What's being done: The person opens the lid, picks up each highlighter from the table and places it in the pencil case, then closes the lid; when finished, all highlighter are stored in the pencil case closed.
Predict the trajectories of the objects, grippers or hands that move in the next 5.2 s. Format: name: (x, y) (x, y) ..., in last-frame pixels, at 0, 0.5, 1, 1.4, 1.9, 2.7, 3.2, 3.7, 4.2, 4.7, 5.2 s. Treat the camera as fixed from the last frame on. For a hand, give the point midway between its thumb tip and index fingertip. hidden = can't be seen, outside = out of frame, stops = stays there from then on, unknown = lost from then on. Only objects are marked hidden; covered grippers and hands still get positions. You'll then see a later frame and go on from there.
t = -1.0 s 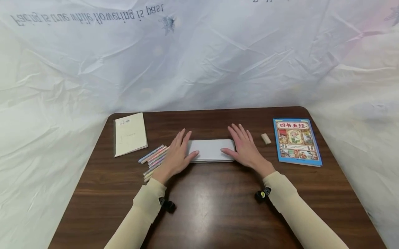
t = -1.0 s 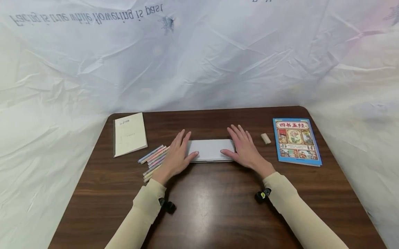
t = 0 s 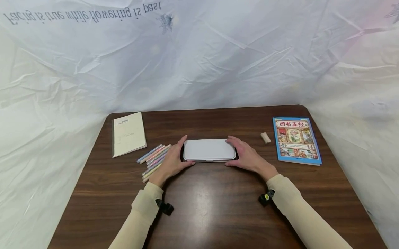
white pencil case: (209, 150) (209, 150) (210, 150) (210, 150) (209, 150) (209, 147) (209, 142) stops
right hand: (227, 153) (227, 153) (227, 153) (228, 152) (227, 149) (231, 130) (231, 122) (231, 133) (230, 148) (229, 147) unknown

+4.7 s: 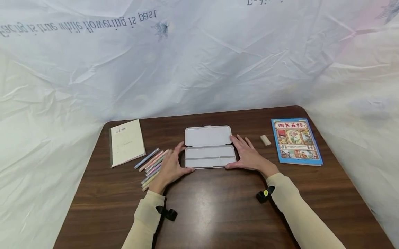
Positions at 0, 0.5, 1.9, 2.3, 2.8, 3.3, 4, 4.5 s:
peach highlighter: hidden hidden (158, 179) (158, 179) (158, 180) (158, 180) (162, 177) (169, 169)
left hand: (190, 156) (189, 157) (155, 179) (147, 186) (147, 188) (148, 188) (151, 184) (158, 176)

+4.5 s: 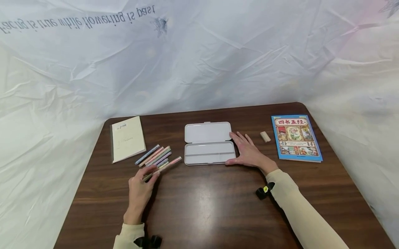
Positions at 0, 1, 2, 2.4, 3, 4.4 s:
peach highlighter: (168, 165) (194, 158) (203, 158) stops
left hand: (158, 171) (185, 160) (194, 158) (197, 158) (197, 158) (148, 171)

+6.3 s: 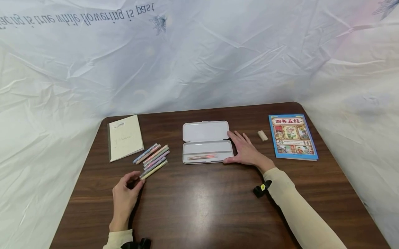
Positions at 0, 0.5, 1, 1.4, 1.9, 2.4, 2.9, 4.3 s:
yellow highlighter: (155, 170) (155, 170) (156, 171) (155, 171) (159, 168) (169, 161) (184, 155) (201, 154)
left hand: (141, 178) (143, 180) (144, 180) (143, 179) (145, 175) (157, 166) (174, 159) (190, 156)

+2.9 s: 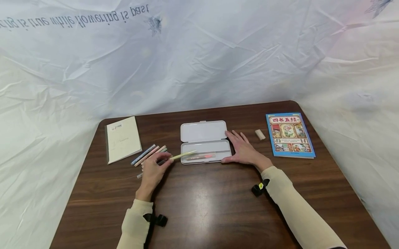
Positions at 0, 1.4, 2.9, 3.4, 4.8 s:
yellow highlighter: (182, 156) (199, 154) stops
left hand: (172, 159) (188, 156) (146, 168) (140, 173) (141, 174)

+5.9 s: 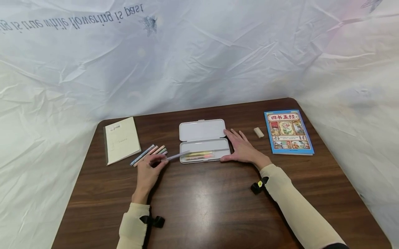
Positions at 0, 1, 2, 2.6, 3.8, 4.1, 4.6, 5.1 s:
gray-purple highlighter: (176, 156) (198, 154) stops
left hand: (166, 160) (188, 155) (190, 156) (164, 159) (144, 172) stops

